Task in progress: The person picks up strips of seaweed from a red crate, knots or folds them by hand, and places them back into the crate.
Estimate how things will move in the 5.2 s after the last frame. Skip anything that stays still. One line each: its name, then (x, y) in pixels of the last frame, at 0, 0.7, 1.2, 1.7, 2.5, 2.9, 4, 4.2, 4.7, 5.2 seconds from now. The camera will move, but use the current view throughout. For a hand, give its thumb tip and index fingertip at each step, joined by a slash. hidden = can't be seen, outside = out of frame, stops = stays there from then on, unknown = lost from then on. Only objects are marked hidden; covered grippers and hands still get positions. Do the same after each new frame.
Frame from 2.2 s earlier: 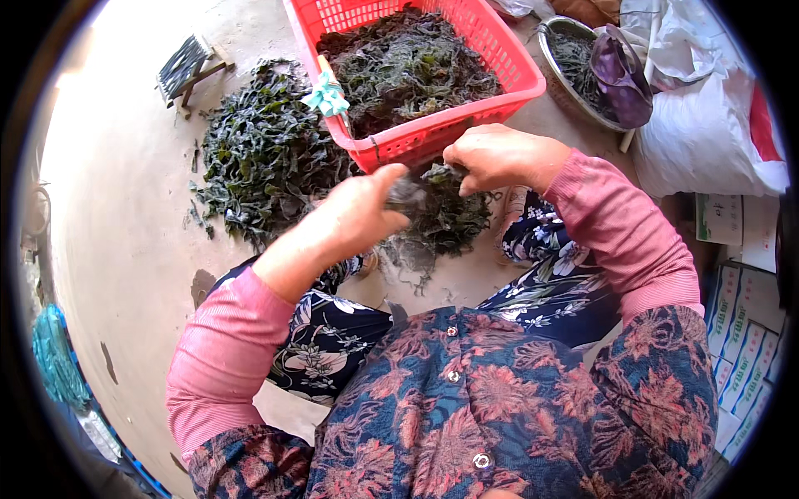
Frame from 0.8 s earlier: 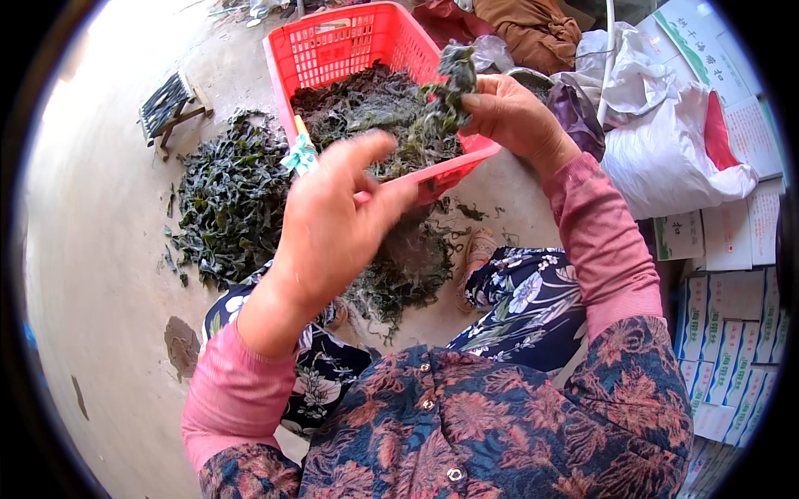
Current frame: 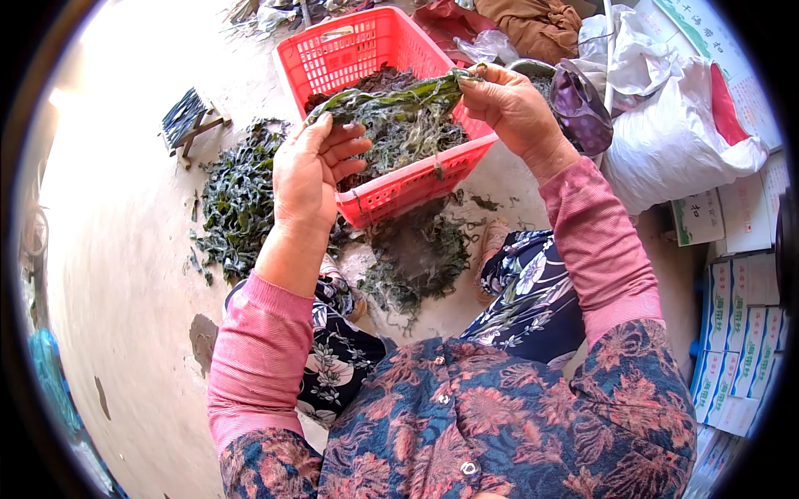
short dark green seaweed strip: (393, 96) (430, 121) (476, 110) (426, 127) (449, 125) (433, 107) (438, 144) (448, 144) (424, 163) (407, 148)
left hand: (321, 119)/(338, 117) (352, 127)/(364, 131) (410, 190)/(416, 190) (415, 171)/(417, 151) (395, 190)/(399, 175) (399, 122)/(405, 107) (443, 158)/(439, 160) (459, 172)/(454, 160) (436, 155)/(435, 143) (418, 152)/(406, 114)
right hand: (469, 80)/(460, 79) (506, 50)/(505, 52) (537, 40)/(533, 42) (453, 117)/(433, 82) (508, 55)/(505, 51) (465, 70)/(449, 67) (464, 66)/(463, 64) (467, 65)/(461, 61) (442, 80)/(427, 85) (423, 105)/(403, 128)

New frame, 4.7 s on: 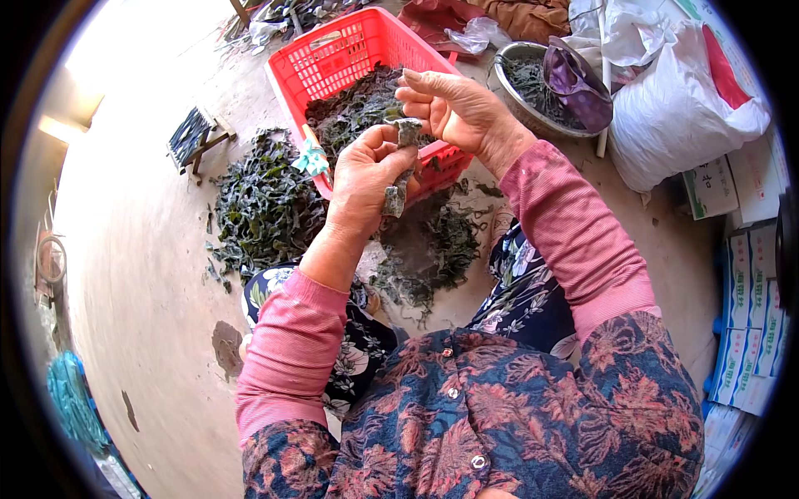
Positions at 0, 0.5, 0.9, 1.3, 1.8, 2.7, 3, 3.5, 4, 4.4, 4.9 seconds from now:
short dark green seaweed strip: (404, 156) (388, 143) (414, 132) (412, 134) (403, 145) (346, 126) (360, 144) (392, 149) (398, 177) stops
left hand: (414, 147)/(414, 135) (396, 146)/(383, 111) (416, 174)/(413, 155) (384, 174)/(391, 183) (361, 167)/(339, 144) (285, 124)/(308, 111) (300, 125)/(310, 122) (383, 164)/(396, 166) (386, 178)/(398, 179) (390, 181)/(393, 184) (394, 205)/(378, 144)
right hand: (411, 74)/(401, 80) (396, 100)/(384, 124) (417, 84)/(419, 86) (437, 75)/(439, 89) (427, 80)/(434, 96) (412, 124)/(404, 124) (425, 115)/(419, 112) (388, 160)/(374, 138) (389, 166)/(406, 176) (399, 169)/(397, 181) (408, 165)/(402, 178)

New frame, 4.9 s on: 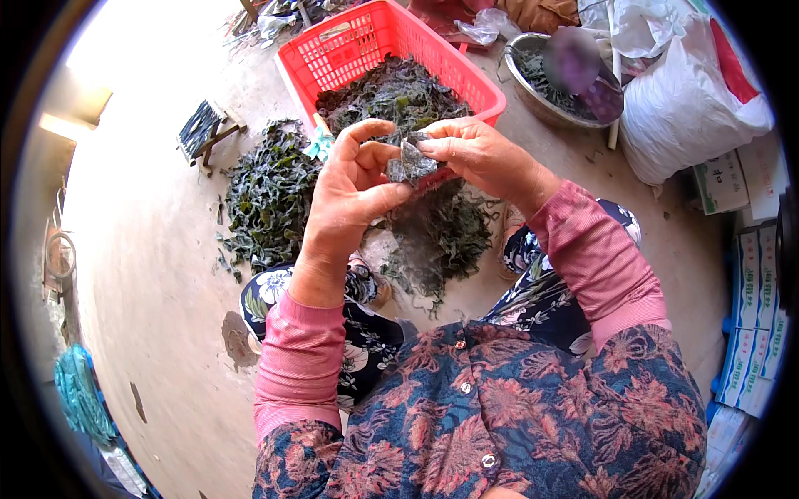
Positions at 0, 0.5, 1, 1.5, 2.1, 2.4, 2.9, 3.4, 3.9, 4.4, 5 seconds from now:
short dark green seaweed strip: (411, 160) (406, 170) (399, 186) (407, 192) (423, 213) (418, 209) (416, 210) (421, 209) (413, 193) (416, 201) (413, 182)
left hand: (408, 186)/(391, 125) (380, 167)/(384, 184) (383, 171)/(396, 176) (401, 189)/(405, 179) (418, 209)/(420, 197) (415, 204)/(419, 197) (405, 199)/(403, 199) (409, 199)/(411, 202) (389, 180)/(397, 186) (400, 190)/(389, 165) (386, 182)/(392, 179)
right hand: (421, 146)/(415, 160) (425, 161)/(434, 160) (422, 187)/(427, 175) (432, 187)/(437, 184) (432, 197)/(429, 190) (434, 197)/(429, 185) (435, 207)/(436, 192) (438, 201)/(439, 188) (428, 193)/(441, 180) (424, 225)/(421, 206) (440, 181)/(448, 176)

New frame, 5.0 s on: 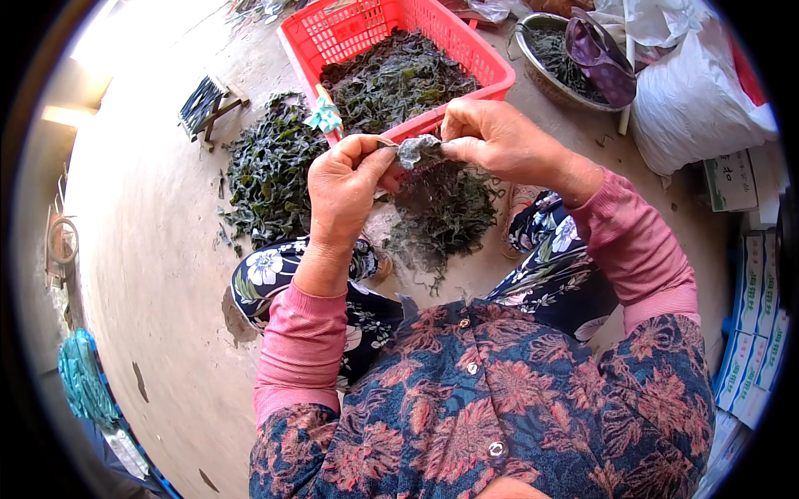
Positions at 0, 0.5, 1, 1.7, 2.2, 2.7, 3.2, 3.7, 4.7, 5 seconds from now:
tangled bunch of seaweed: hidden hidden hidden hidden hidden hidden hidden (385, 82) (376, 93) (359, 20)
left hand: (388, 150)/(395, 147) (385, 151)/(387, 150) (400, 135)/(392, 110) (222, 132)/(213, 113) (312, 221)/(311, 165) (280, 183)/(285, 150) (277, 167)/(284, 144) (274, 159)/(279, 146) (267, 163)/(272, 146) (269, 205)/(274, 171)
right hand: (446, 150)/(454, 146) (472, 127)/(480, 123) (452, 141)/(454, 141) (468, 56)/(468, 49) (424, 40)/(430, 39) (375, 60)/(382, 59) (381, 63)/(381, 54) (383, 72)/(384, 70) (366, 87)/(370, 82) outside/(366, 5)

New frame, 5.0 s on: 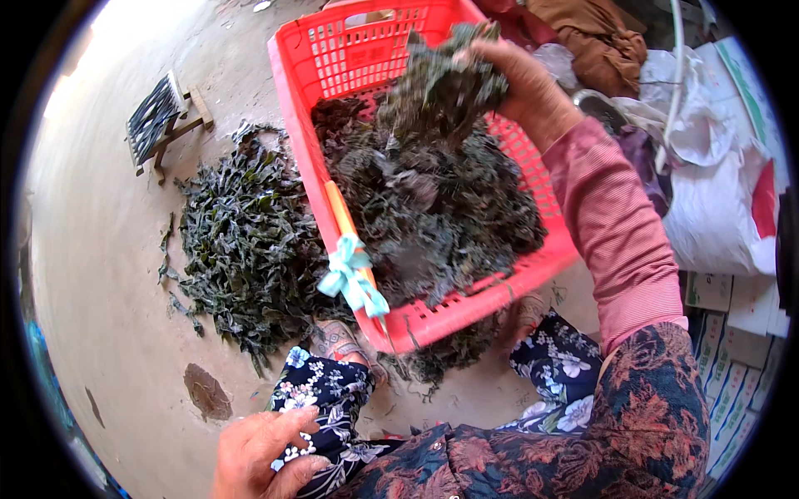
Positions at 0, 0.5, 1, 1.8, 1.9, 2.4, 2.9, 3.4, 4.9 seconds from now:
tangled bunch of seaweed: (439, 90) (710, 115) (494, 245) (429, 211) (429, 211) hidden hidden hidden hidden
long green seaweed strip: hidden hidden hidden hidden hidden (496, 196) (646, 175) hidden hidden
left hand: (319, 467)/(311, 423) outside/(451, 488) outside/(464, 482) outside/(456, 488) outside/(454, 487) outside/(450, 482) (440, 494)/(449, 477) (441, 480)/(439, 459) (478, 341)/(491, 326)

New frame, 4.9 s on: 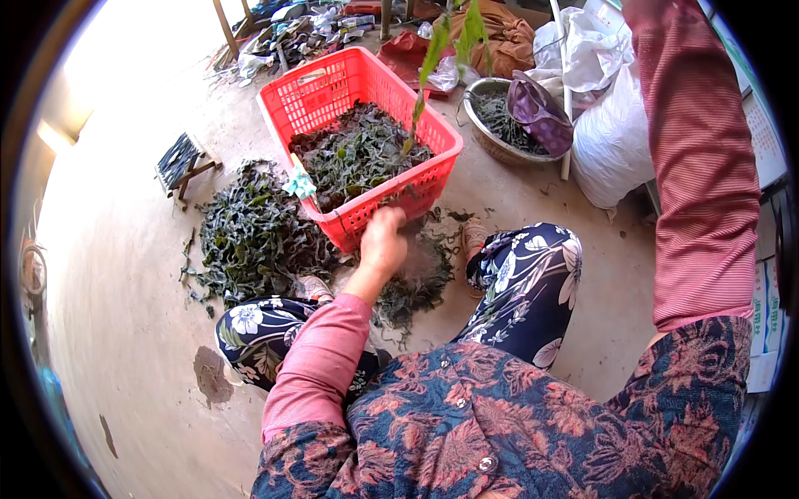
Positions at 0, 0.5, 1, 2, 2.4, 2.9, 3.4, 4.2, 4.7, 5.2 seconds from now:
long green seaweed strip: hidden (483, 88) (485, 69) (441, 81) (391, 207) (360, 175) (405, 134) (376, 139) (420, 131) (405, 165)
left hand: (396, 231)/(400, 216) (431, 166)/(435, 172) (376, 204)/(379, 205) (425, 260)/(421, 268) (387, 177)/(399, 186) (352, 148)/(379, 140) (366, 191)/(378, 190) (397, 177)/(398, 177) (363, 157)/(372, 166) (340, 142)/(351, 141)

